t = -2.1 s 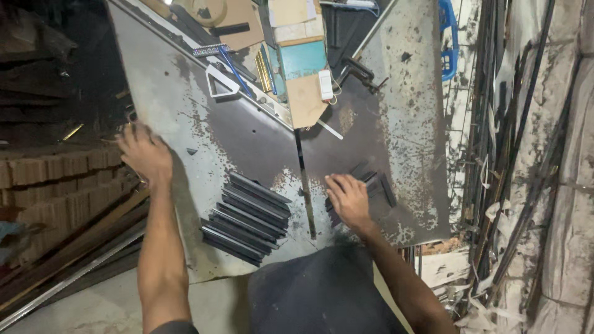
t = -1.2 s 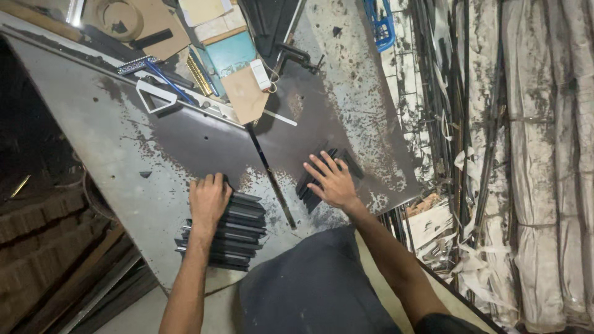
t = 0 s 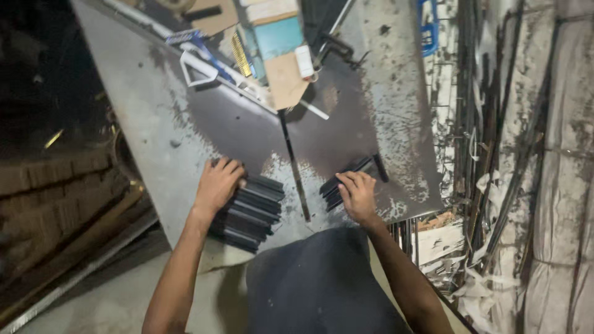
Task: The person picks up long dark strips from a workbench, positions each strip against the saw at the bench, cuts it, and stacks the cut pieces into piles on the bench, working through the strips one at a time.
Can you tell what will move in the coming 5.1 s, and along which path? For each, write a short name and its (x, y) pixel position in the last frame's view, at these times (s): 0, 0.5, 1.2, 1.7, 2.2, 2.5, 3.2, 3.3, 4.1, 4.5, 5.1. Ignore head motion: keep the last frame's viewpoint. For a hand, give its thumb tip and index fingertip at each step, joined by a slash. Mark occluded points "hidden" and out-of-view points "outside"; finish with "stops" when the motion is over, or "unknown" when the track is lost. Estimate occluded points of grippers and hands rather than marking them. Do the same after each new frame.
dark moulding strip: (254, 178) (270, 155) (298, 132) (301, 111) (293, 105) (302, 105) (330, 152) stops
dark moulding strip: hidden hidden hidden hidden hidden (258, 174) (276, 174) (288, 176) (281, 137) (297, 126) (305, 137)
bunch of dark mitred strips: (344, 185) (351, 172) stops
left hand: (239, 182)/(241, 174) (256, 164)/(255, 162) (286, 156)/(281, 156) (271, 150)/(269, 142) (233, 161)/(229, 151) (250, 175)/(248, 159) (270, 181)/(269, 171) (281, 185)/(280, 174) (273, 154)/(268, 144) (257, 147)/(253, 140) (228, 126)/(227, 123)
right hand: (340, 188)/(339, 176) (323, 178)/(324, 164) (296, 126)/(308, 104) (307, 112)/(312, 87) (305, 111)/(310, 76) (299, 114)/(309, 85) (314, 184)/(316, 166) (307, 184)/(305, 172) (294, 129)/(303, 107) (305, 124)/(310, 93) (304, 139)/(313, 108)

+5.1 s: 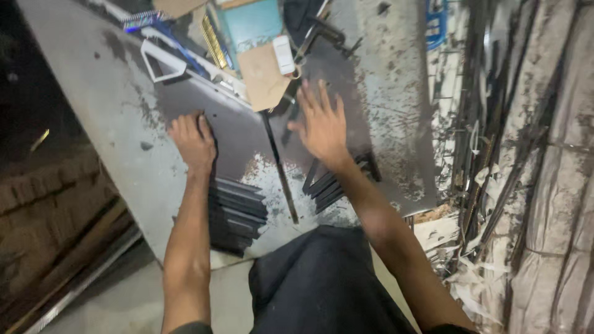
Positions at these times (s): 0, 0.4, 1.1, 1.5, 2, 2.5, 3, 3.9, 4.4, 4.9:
dark moulding strip: hidden (249, 201) (282, 190) (287, 162) (267, 154) (288, 133) (287, 128) (319, 191) hidden hidden
dark moulding strip: hidden hidden hidden hidden hidden hidden hidden (272, 217) (285, 181) (278, 174)
left hand: (202, 111)/(201, 107) (238, 205)/(239, 188) (275, 191)/(273, 185) (273, 180)/(268, 178) (262, 173)/(257, 162) (248, 157)/(241, 144) (245, 151)/(231, 146) (259, 228)/(254, 225) (273, 199)/(270, 196) (269, 191)/(267, 183)
right hand: (291, 125)/(300, 90) (314, 196)/(319, 166) (290, 191)/(294, 183) (294, 148)/(306, 130) (276, 145)/(291, 116) (293, 132)/(302, 98) (286, 129)/(297, 94) (298, 231)/(293, 217) (294, 167)/(301, 152) (300, 163)/(307, 138)

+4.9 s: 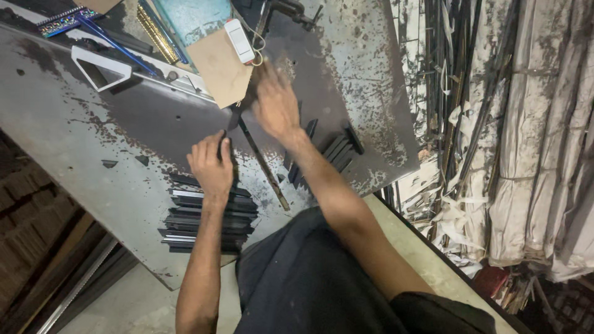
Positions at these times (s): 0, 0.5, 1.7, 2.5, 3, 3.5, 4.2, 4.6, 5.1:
dark moulding strip: (233, 121) (250, 105) (288, 111) stops
left hand: (227, 140)/(223, 132) (189, 122)/(182, 113) (163, 206)/(187, 195) (201, 212)/(189, 191) (230, 197)/(221, 181) (227, 194)/(222, 182) (196, 200)/(193, 192) (238, 179)/(226, 160) (240, 175)/(240, 162)
right hand: (254, 102)/(256, 70) (249, 90)/(249, 52) (262, 169)/(257, 139) (276, 328)/outside outside unknown

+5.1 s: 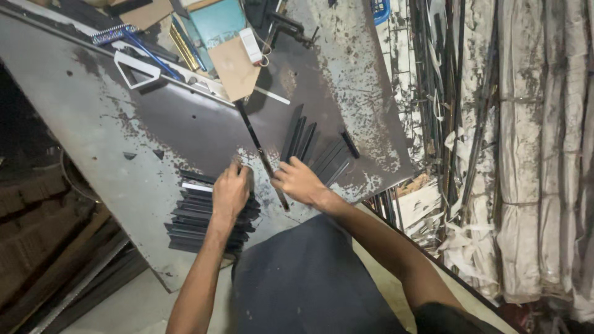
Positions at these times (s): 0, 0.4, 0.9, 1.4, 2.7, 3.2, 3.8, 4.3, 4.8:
dark moulding strip: (306, 145) (306, 145) (309, 142) (328, 158) hidden hidden hidden hidden hidden
short dark moulding piece: (350, 144) (350, 144) (353, 139) hidden (53, 161) hidden hidden hidden hidden
dark moulding strip: (204, 177) (204, 177) (204, 177) (204, 177) (204, 177) (204, 177) (218, 178) (248, 152) (255, 126)
bunch of dark mitred strips: (329, 163) (329, 163) (329, 163) (336, 163) (315, 167) (316, 161) stops
left hand: (246, 182)/(245, 171) (146, 199)/(124, 193) (308, 140)/(301, 121) (333, 164)/(316, 138) (59, 156)/(63, 154) (145, 105)/(135, 89) (202, 177)/(204, 166) (234, 167)/(231, 151) (244, 150)/(235, 140)
right hand: (281, 187)/(276, 181) (363, 182)/(368, 177) (354, 144)/(359, 139) (343, 160)/(341, 161) (330, 172)/(328, 167) (323, 174)/(321, 169) (320, 163)/(318, 158) (281, 154)/(281, 140) (252, 109)/(260, 90)

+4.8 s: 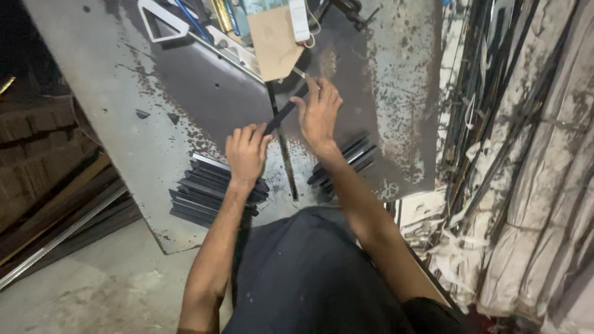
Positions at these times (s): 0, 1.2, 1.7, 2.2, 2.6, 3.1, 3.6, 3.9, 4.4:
dark moulding strip: (286, 110) (288, 87) (282, 47) (321, 120) (331, 112) (331, 112) (331, 112) hidden hidden
dark moulding strip: (213, 162) hidden hidden (229, 160) (289, 151) (284, 120) (286, 121) (287, 126) (276, 90)
left hand: (271, 137)/(264, 125) (232, 96)/(228, 86) (213, 59)/(205, 49) (218, 154)/(223, 143) (280, 154)/(281, 148) (267, 136)/(261, 134) (254, 139)/(249, 134) (211, 117)/(197, 105) (212, 119)/(209, 108)
right hand: (288, 95)/(302, 75) (293, 73)/(297, 42) (280, 42)/(291, 6) (317, 128)/(329, 101) (297, 149)/(295, 141) (291, 106)/(302, 93) (287, 123)/(300, 95) (289, 125)/(304, 96) (288, 88)/(299, 64)

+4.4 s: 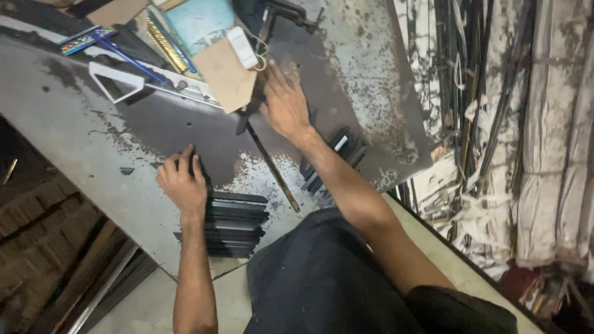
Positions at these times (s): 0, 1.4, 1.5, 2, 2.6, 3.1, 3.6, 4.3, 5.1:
dark moulding strip: (250, 111) (294, 134) hidden hidden hidden hidden hidden hidden hidden
dark moulding strip: hidden (228, 181) (231, 185) (236, 190) (256, 134) (242, 122) (256, 106) (304, 145) (315, 162)
dark moulding strip: hidden hidden hidden hidden hidden hidden hidden (244, 209) (260, 214)
left hand: (197, 156)/(191, 147) (212, 177)/(208, 161) (223, 186)/(220, 174) (227, 178)/(223, 179) (251, 155)/(244, 149) (239, 147)/(235, 138) (203, 133)/(198, 125) (229, 194)/(224, 178) (253, 216)/(246, 211)
right hand: (261, 107)/(265, 81) (289, 130)/(294, 98) (284, 137)/(285, 114) (290, 124)/(298, 102) (274, 124)/(267, 106) (254, 107)/(259, 83) (263, 95)/(262, 73) (300, 151)/(304, 121) (313, 183)/(309, 171)

